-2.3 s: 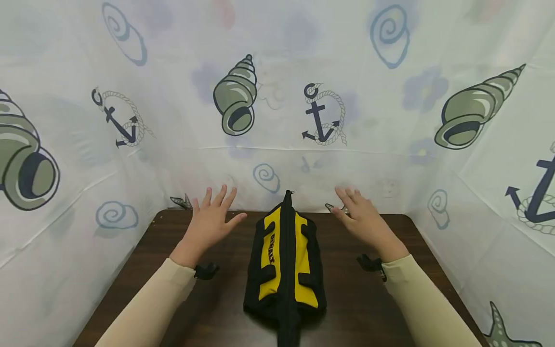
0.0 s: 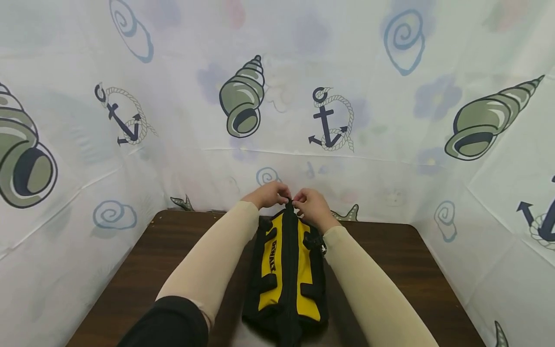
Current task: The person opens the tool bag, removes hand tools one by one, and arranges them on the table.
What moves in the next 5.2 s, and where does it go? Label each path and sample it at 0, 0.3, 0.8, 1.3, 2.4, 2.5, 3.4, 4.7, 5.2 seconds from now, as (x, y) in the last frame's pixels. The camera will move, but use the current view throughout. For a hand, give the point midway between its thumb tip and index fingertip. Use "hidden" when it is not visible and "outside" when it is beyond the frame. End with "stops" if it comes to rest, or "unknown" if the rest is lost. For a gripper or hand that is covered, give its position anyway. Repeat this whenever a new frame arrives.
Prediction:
left hand: (282, 200) (282, 202) (281, 202) (281, 204) (282, 204) (282, 205) (284, 234) (249, 233) (236, 232)
right hand: (286, 203) (286, 204) (284, 224) (285, 248) outside (282, 344) (279, 265) (315, 245) (332, 240)

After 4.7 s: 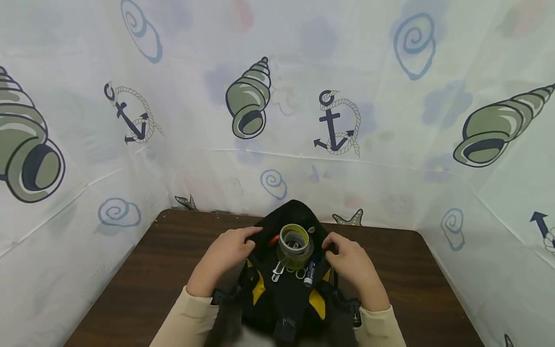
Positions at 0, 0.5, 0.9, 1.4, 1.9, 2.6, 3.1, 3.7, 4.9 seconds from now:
left hand: (251, 235) (238, 234) (231, 231) (237, 230) (252, 228) (252, 234) (252, 233) unknown
right hand: (317, 250) (335, 246) (340, 244) (334, 244) (331, 243) (296, 228) (281, 217) (282, 232) (281, 234)

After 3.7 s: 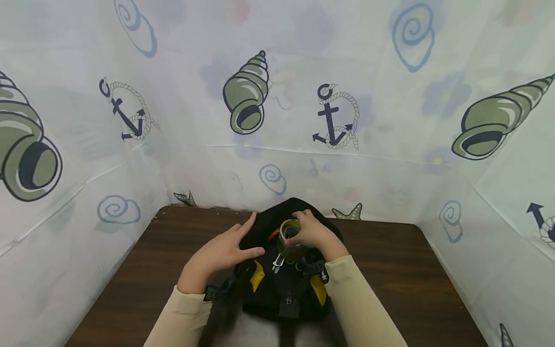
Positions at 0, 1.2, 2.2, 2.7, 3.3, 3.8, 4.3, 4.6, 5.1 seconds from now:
white tape roll with yellow core: (292, 231) (290, 231) (330, 211) (367, 208) (366, 216) (360, 230) (354, 237) stops
right hand: (282, 228) (281, 230) (321, 211) (360, 211) (358, 216) (351, 230) (348, 235) (348, 235) (352, 232)

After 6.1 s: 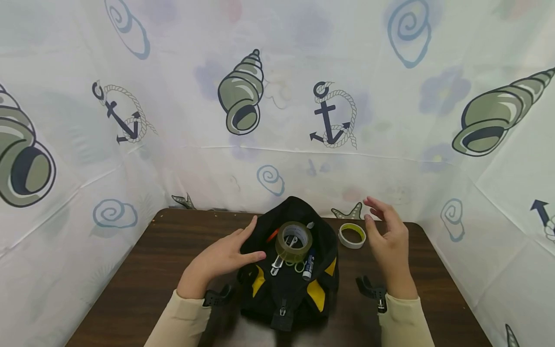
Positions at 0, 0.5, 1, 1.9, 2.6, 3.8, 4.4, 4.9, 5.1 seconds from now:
clear packing tape roll: (294, 241) (294, 241) (294, 241) (291, 242) (289, 243) (283, 235) (290, 227) (309, 224) (324, 222)
right hand: (357, 207) (323, 213) (289, 214) (274, 233) (282, 236) (276, 232) (283, 225) (303, 223) (317, 221)

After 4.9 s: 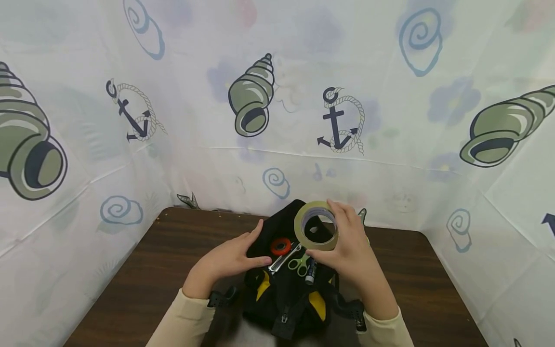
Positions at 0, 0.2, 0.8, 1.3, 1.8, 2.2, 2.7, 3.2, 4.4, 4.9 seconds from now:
clear packing tape roll: (317, 227) (332, 225) (387, 222) (394, 223) (390, 233) (393, 239) (387, 243) stops
right hand: (311, 225) (325, 224) (379, 220) (388, 218) (385, 226) (389, 233) (380, 240) (385, 239) (386, 231) (389, 216)

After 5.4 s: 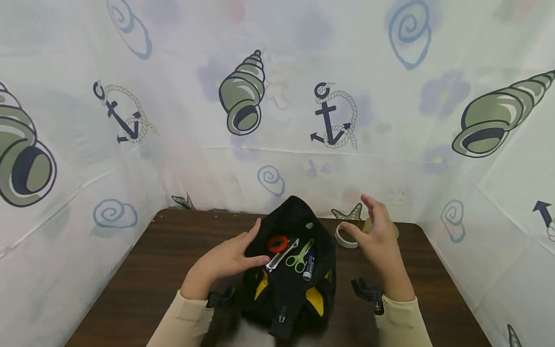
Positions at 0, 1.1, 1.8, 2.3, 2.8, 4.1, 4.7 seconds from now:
small red tape roll: (278, 244) (278, 244) (277, 244) (276, 245) (278, 241) (285, 230) (297, 225)
right hand: (345, 209) (274, 226) (267, 236) (270, 238) (270, 240) (277, 226) (291, 221)

